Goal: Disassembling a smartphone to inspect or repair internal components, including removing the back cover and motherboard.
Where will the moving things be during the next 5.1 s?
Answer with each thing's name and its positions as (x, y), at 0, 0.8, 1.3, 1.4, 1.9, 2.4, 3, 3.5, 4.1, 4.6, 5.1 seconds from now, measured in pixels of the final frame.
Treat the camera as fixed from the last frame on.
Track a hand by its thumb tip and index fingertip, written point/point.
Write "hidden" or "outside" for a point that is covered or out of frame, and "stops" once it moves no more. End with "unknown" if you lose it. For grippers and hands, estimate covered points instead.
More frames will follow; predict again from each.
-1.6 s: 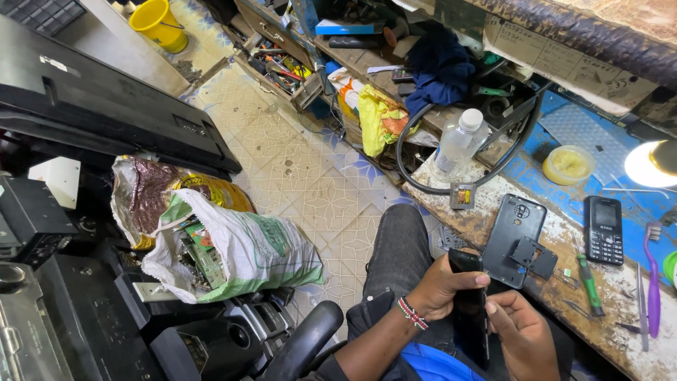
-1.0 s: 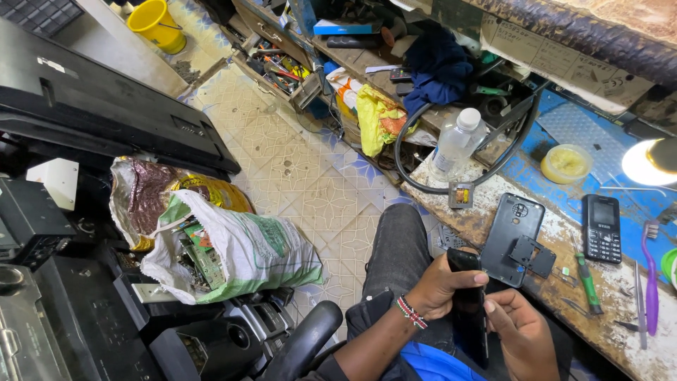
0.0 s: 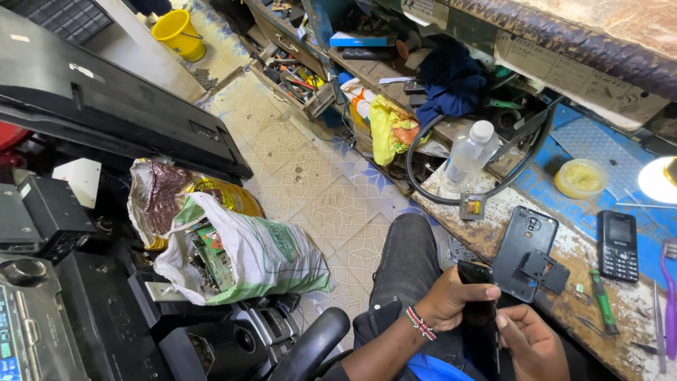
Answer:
left hand: (501, 290)/(465, 286) (498, 288)/(471, 287) (499, 289)/(464, 285) (500, 289)/(467, 285) (500, 290)/(470, 288) (499, 289)/(485, 282) (493, 294)/(486, 287) stops

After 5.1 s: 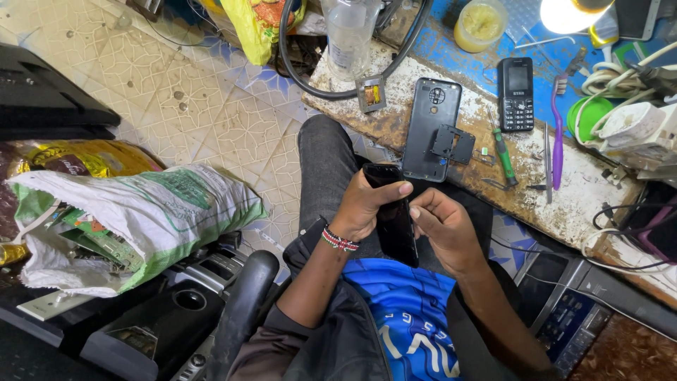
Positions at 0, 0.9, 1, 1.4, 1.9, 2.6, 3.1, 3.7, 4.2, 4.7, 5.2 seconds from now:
left hand: (407, 189)/(396, 186) (409, 187)/(382, 192) (409, 187)/(382, 192) (411, 189)/(389, 188) (411, 191)/(379, 198) (413, 194)/(379, 201) stops
right hand: (410, 211)/(408, 211) (409, 210)/(409, 215) (410, 209)/(409, 215) (415, 208)/(413, 215) (417, 195)/(410, 205) (418, 198)/(413, 204) stops

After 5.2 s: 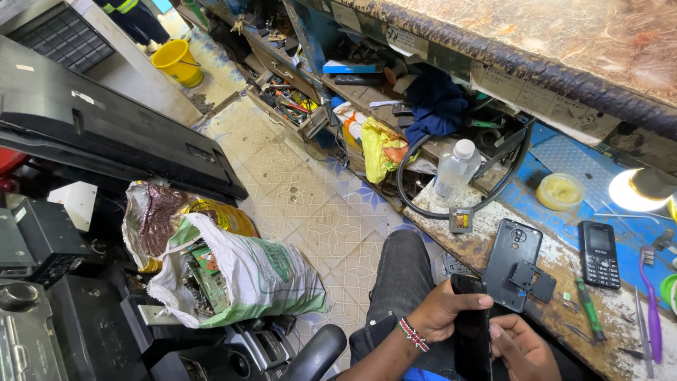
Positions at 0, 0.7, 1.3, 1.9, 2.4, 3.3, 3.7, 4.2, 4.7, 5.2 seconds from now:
left hand: (492, 301)/(460, 302) (492, 301)/(461, 302) (492, 300)/(463, 302) (494, 300)/(464, 302) (494, 301)/(463, 302) (492, 298)/(462, 302) (467, 287)/(465, 278) (460, 288)/(479, 274) (457, 292)/(487, 276) (452, 293)/(484, 276)
right hand: (493, 324)/(486, 329) (496, 323)/(487, 327) (495, 324)/(487, 328) (494, 324)/(487, 328) (494, 324)/(487, 330) (500, 324)/(494, 332) (505, 335)/(473, 331) (482, 337)/(457, 339) (481, 334)/(458, 342) (476, 336)/(457, 344)

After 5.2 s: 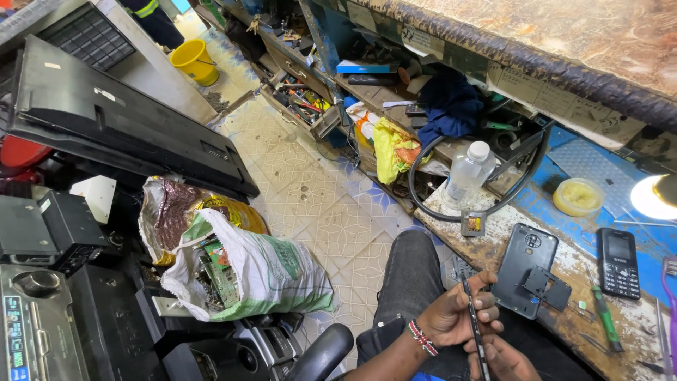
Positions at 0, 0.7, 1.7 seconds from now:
black smartphone without back cover: (476, 329) (478, 337) (481, 343)

